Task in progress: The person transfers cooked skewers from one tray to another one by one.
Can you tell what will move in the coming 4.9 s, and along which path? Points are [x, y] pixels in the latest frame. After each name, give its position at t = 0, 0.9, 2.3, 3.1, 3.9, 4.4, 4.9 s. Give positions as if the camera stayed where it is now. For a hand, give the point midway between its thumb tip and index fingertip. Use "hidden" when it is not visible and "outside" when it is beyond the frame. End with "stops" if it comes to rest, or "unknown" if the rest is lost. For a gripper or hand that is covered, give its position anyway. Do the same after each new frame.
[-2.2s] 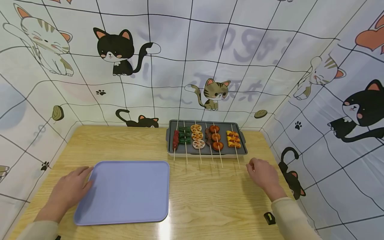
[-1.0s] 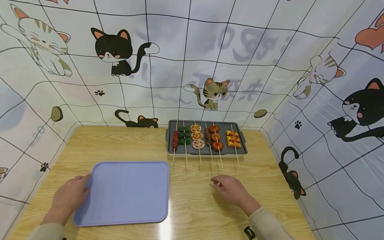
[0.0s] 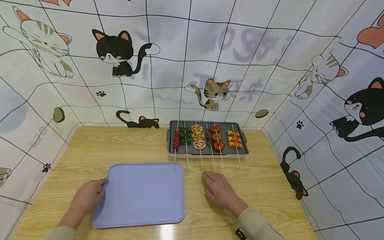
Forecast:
lavender plastic tray: [142, 193] [171, 194] [199, 192] stops
left hand: [106, 187] [136, 186] [165, 188] [168, 187] [168, 188] unknown
right hand: [206, 183] [207, 182] [234, 179] [236, 178] [251, 163] [246, 161] [243, 159]

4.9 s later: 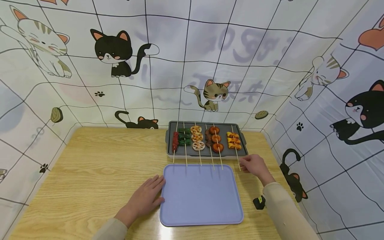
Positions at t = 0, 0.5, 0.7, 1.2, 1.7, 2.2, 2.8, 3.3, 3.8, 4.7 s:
yellow pieces skewer with red sauce: [235, 145] [235, 145] [235, 145] [234, 145] [237, 143] [240, 147] [239, 163] [241, 176] [239, 189] [231, 194]
right hand: [242, 161] [240, 162] [240, 162] [241, 162] [242, 162] [244, 169] [248, 187] [250, 201] [250, 214] [240, 219]

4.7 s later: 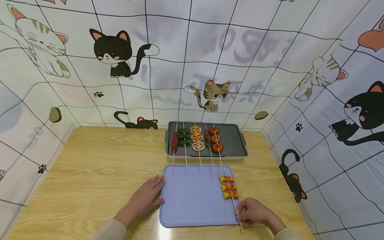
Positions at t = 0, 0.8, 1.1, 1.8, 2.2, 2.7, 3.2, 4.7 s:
right hand: [240, 219] [237, 218] [237, 218] [240, 212] [240, 192] [233, 171] [226, 160] [222, 158]

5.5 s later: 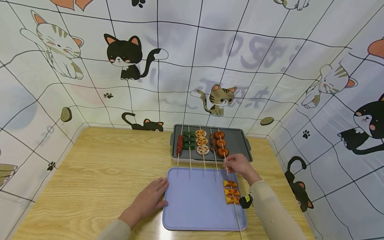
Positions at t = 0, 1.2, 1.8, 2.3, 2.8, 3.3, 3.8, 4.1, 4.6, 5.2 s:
round red-brown mushroom skewer: [223, 151] [231, 156] [233, 164] [234, 177] [236, 188] [233, 196] [226, 199] [224, 199] [222, 200] [220, 200]
right hand: [227, 162] [235, 170] [238, 180] [240, 194] [243, 206] [242, 215] [233, 217] [230, 218] [226, 218] [224, 219]

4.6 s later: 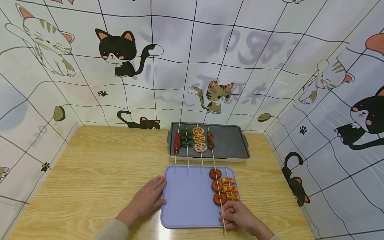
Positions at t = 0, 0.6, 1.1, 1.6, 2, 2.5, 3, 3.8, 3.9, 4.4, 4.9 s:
right hand: [224, 215] [222, 216] [223, 217] [224, 216] [230, 203] [229, 182] [223, 170] [217, 163] stops

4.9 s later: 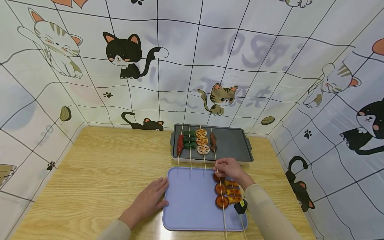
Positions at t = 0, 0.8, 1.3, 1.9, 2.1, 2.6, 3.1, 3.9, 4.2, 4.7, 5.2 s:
brown meat skewer: [214, 147] [214, 147] [215, 146] [217, 148] [216, 151] [218, 160] [217, 171] [217, 185] [215, 191] [214, 194] [212, 194]
right hand: [217, 165] [218, 164] [219, 165] [221, 170] [221, 173] [222, 185] [222, 197] [223, 215] [222, 222] [220, 222] [217, 220]

